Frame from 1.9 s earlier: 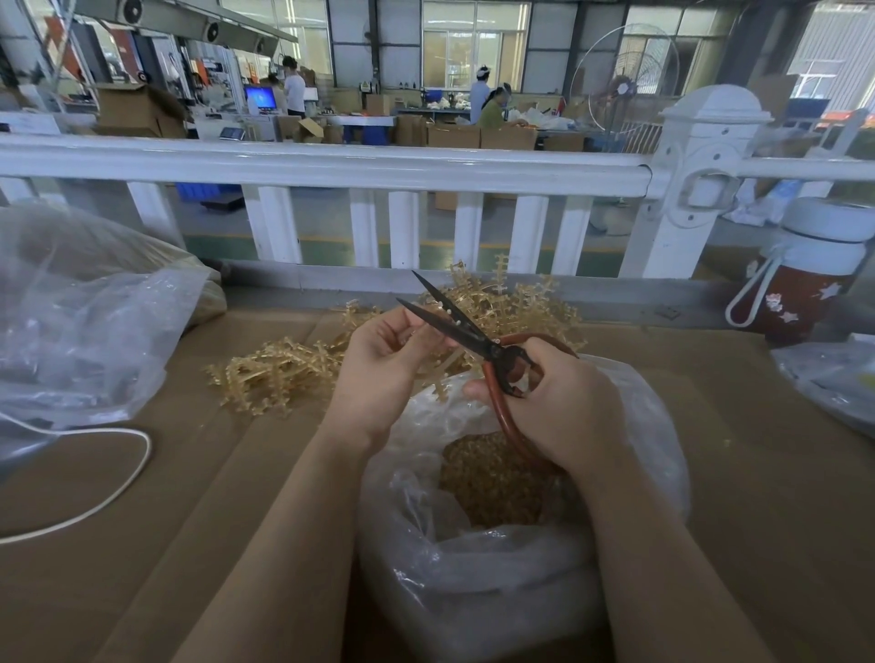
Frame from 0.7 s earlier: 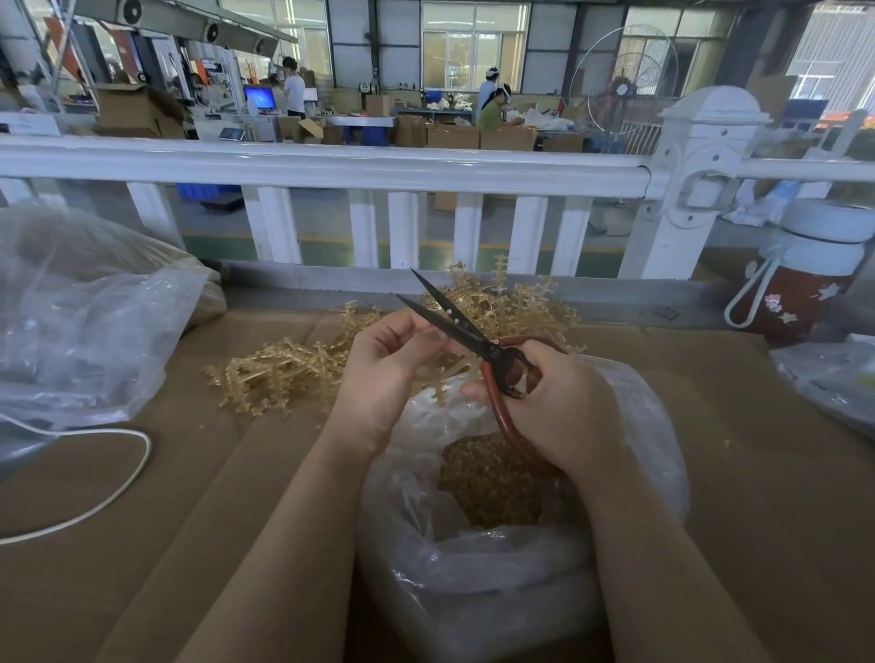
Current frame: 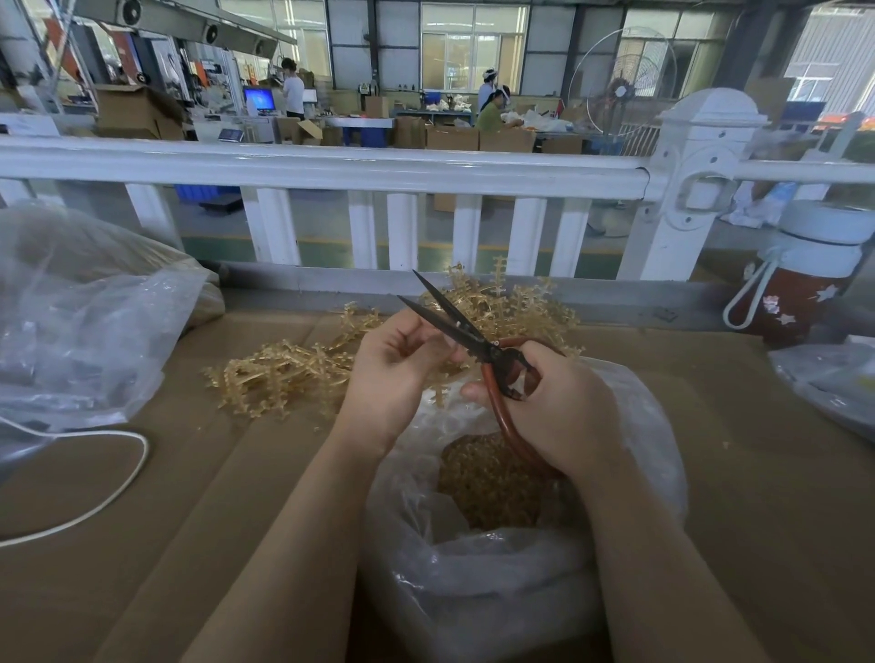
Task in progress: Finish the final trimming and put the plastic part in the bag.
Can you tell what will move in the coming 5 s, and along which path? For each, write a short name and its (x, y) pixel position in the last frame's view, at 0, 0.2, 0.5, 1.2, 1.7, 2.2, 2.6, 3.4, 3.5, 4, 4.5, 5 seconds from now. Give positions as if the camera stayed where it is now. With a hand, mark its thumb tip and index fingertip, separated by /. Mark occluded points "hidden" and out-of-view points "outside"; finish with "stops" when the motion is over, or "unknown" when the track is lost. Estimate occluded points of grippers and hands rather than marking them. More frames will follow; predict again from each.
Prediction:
red-handled scissors: (488, 353) (489, 353) (489, 353) (511, 333) (548, 316) (562, 313) (566, 311) (522, 324) (519, 324) (515, 323) (489, 352) (490, 353)
golden plastic sprig: (450, 351) (450, 351) (450, 352) (473, 371) (486, 370) (487, 357) (490, 360) (473, 346) (473, 346) (468, 342) (423, 325) (423, 323)
left hand: (445, 342)/(458, 337) (448, 342)/(459, 336) (448, 338)/(459, 338) (478, 347)/(456, 334) (467, 384)/(457, 367) (464, 337)/(457, 316) (495, 391)/(485, 374) (470, 343)/(470, 342) (472, 347)/(471, 343) (480, 363)/(476, 349) (450, 341)/(441, 337) (449, 340)/(441, 328)
right hand: (458, 388)/(494, 372) (458, 388)/(496, 379) (458, 389)/(495, 382) (480, 368)/(488, 371) (504, 344)/(505, 351) (517, 336)/(513, 353) (519, 333)/(515, 344) (485, 349)/(498, 356) (487, 349)/(497, 357) (481, 352)/(493, 360) (453, 393)/(503, 367) (456, 393)/(504, 366)

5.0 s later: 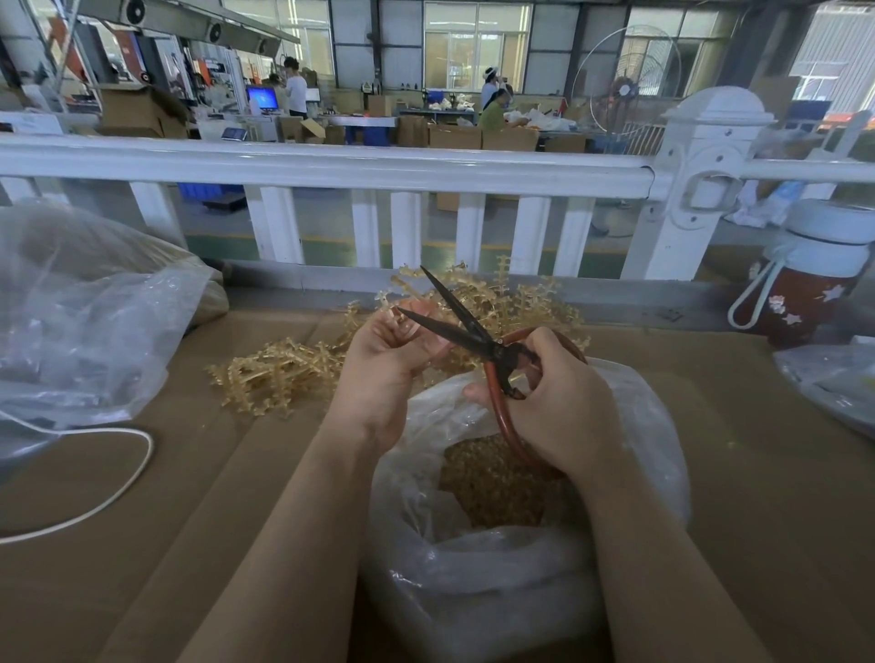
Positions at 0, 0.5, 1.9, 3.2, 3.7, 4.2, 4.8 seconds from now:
golden plastic sprig: (427, 321) (422, 316) (429, 327) (422, 342) stops
left hand: (453, 339)/(444, 327) (451, 334)/(445, 323) (449, 337)/(454, 334) (423, 320)/(432, 314) (429, 323)/(438, 325) (436, 331)/(439, 325) (435, 336)/(430, 318)
right hand: (460, 391)/(508, 365) (471, 382)/(504, 365) (466, 384)/(505, 362) (470, 376)/(504, 369) (468, 376)/(503, 361) (465, 385)/(503, 364) (465, 385)/(500, 368)

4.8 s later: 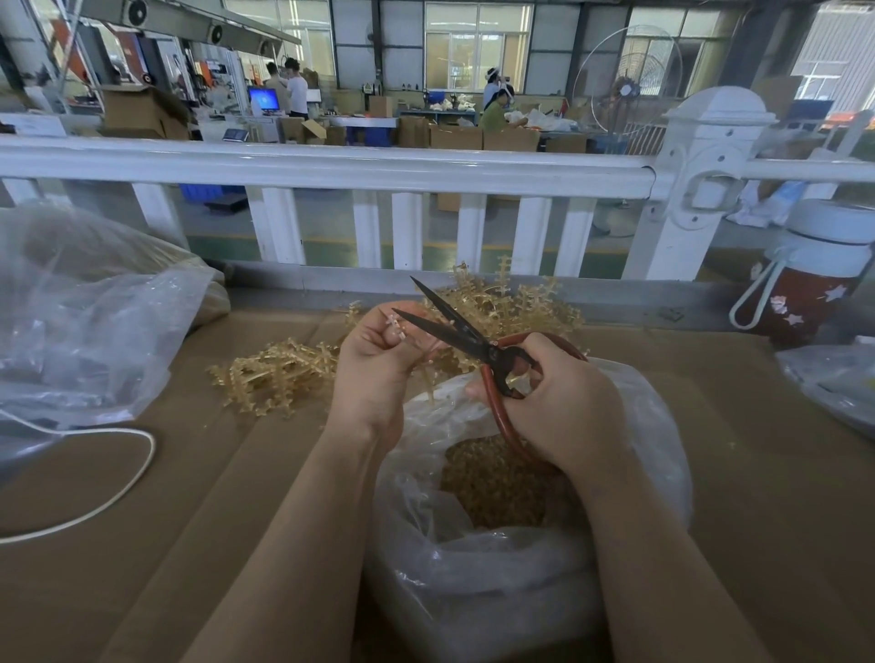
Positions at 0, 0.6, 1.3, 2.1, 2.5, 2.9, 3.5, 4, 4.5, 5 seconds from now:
red-handled scissors: (492, 355) (492, 354) (499, 337) (515, 326) (514, 327) (505, 334) (488, 352) stops
golden plastic sprig: (425, 344) (427, 346) (459, 354) (477, 356) (475, 357) (462, 353) (444, 345) stops
left hand: (436, 336)/(431, 319) (437, 329)/(436, 312) (465, 344)/(453, 336) (454, 330)/(457, 328) (457, 326)/(457, 322) (430, 317)/(444, 328) (437, 314)/(449, 315) (433, 310)/(448, 311) (432, 316)/(445, 315) (431, 308)/(446, 316)
right hand: (467, 386)/(501, 368) (469, 379)/(501, 367) (471, 370)/(488, 367) (487, 362)/(498, 363) (483, 362)/(496, 363) (462, 371)/(501, 348) (454, 389)/(499, 372) (453, 386)/(497, 375) (452, 388)/(501, 377) (457, 389)/(506, 385)

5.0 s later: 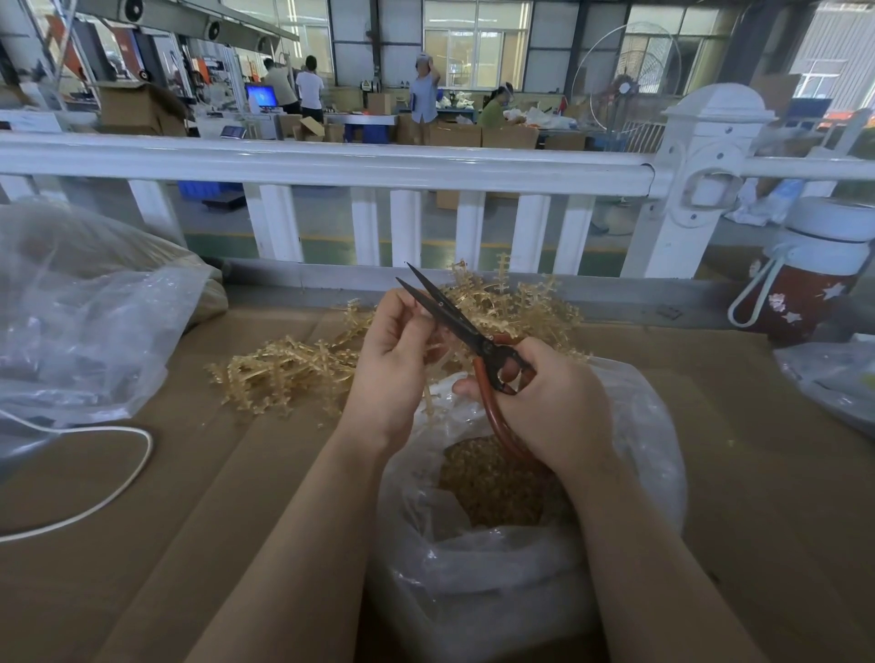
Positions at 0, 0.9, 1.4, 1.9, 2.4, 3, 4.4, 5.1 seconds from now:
red-handled scissors: (485, 347) (500, 326) (506, 321) (559, 302) (551, 304) (495, 343) (487, 352) (487, 350)
golden plastic sprig: (440, 342) (453, 345) (466, 344) (489, 347) (488, 351) (441, 316) (430, 316) (432, 318)
left hand: (430, 306)/(445, 313) (418, 315)/(426, 324) (441, 321)/(450, 331) (463, 344)/(474, 363) (472, 356)/(480, 344) (445, 329)/(444, 311) (439, 331)/(439, 315) (442, 335)/(442, 329)
right hand: (456, 387)/(505, 382) (461, 365)/(484, 364) (466, 372)/(488, 360) (503, 350)/(528, 346) (505, 339)/(515, 333) (463, 384)/(497, 361) (458, 390)/(499, 381) (462, 389)/(504, 382)

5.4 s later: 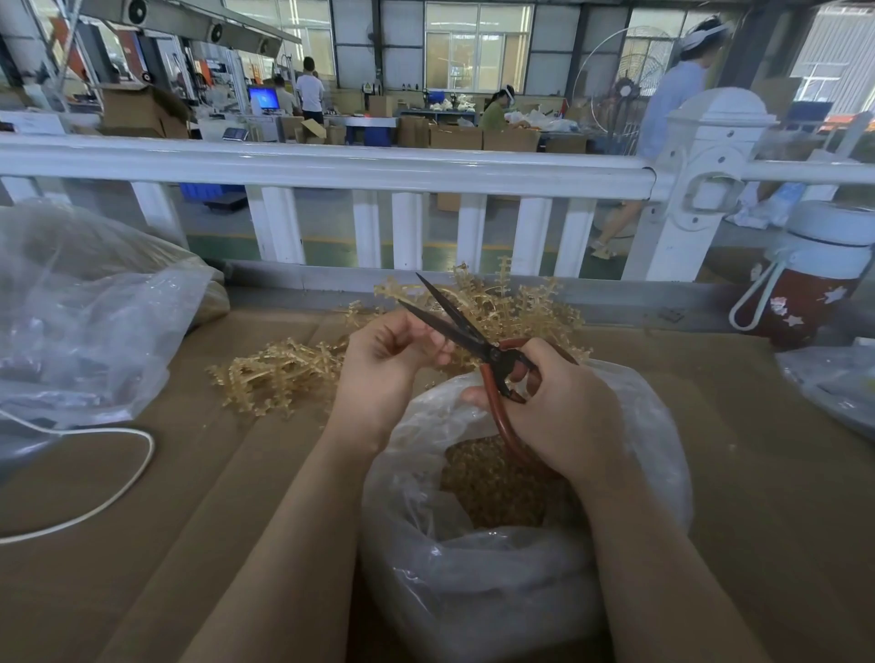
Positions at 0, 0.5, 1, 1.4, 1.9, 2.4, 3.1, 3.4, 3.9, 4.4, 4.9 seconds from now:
red-handled scissors: (489, 354) (488, 358) (489, 358) (506, 338) (510, 330) (499, 346) (492, 351) (493, 351) (493, 354) (500, 340) (506, 334)
golden plastic sprig: (435, 321) (432, 325) (435, 325) (462, 343) (481, 355) (451, 332) (443, 329) (445, 328) (445, 330) (473, 346) (481, 356)
left hand: (432, 337)/(436, 344) (426, 346)/(434, 351) (432, 342)/(439, 349) (475, 353)/(477, 345) (482, 355)/(478, 356) (440, 325)/(448, 339) (434, 326)/(446, 332) (436, 324)/(444, 331) (435, 324)/(442, 331) (474, 352)/(474, 360) (476, 348)/(477, 352)
right hand: (467, 391)/(501, 367) (469, 389)/(493, 366) (463, 397)/(503, 381) (483, 365)/(496, 380) (488, 372)/(490, 370) (463, 385)/(504, 364) (464, 382)/(505, 373) (471, 381)/(508, 375) (469, 385)/(500, 371) (469, 369)/(491, 372) (482, 368)/(493, 366)

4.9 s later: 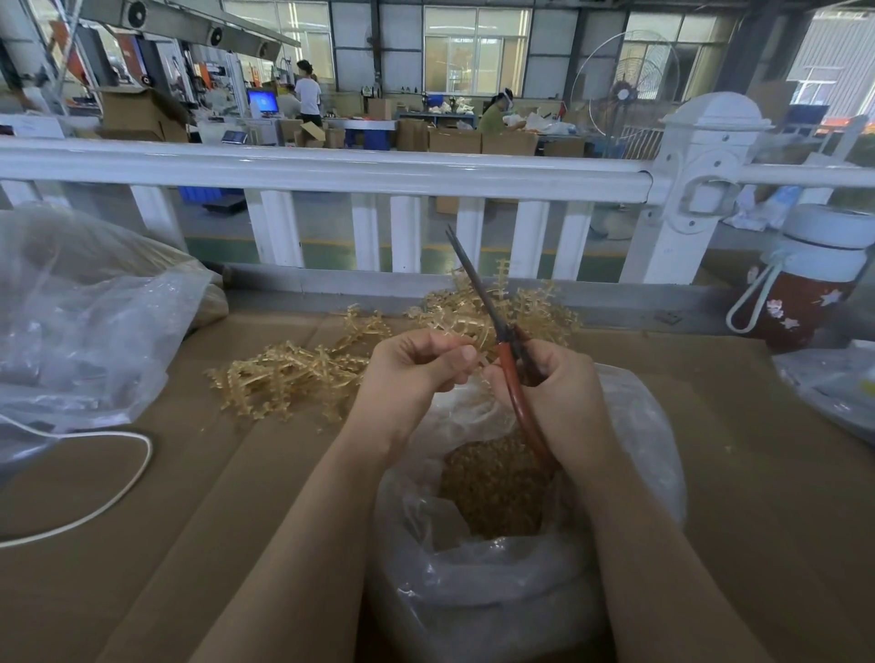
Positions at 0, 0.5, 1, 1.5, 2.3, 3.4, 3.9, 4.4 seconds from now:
red-handled scissors: (503, 336) (497, 348) (489, 356) stops
golden plastic sprig: (479, 358) (460, 350) (449, 347) (448, 345) (449, 347) (440, 340) (451, 349) (452, 345)
left hand: (473, 351)/(474, 355) (454, 336)/(451, 335) (435, 338)/(450, 338) (441, 332)/(449, 334) (445, 336)/(452, 340) (416, 321)/(426, 321) (430, 332)/(441, 325) (437, 336)/(447, 339)
right hand: (479, 371)/(491, 368) (463, 381)/(495, 364) (458, 395)/(498, 375) (462, 390)/(500, 377) (464, 391)/(496, 375) (462, 398)/(491, 378) (467, 395)/(497, 368) (463, 387)/(503, 373)

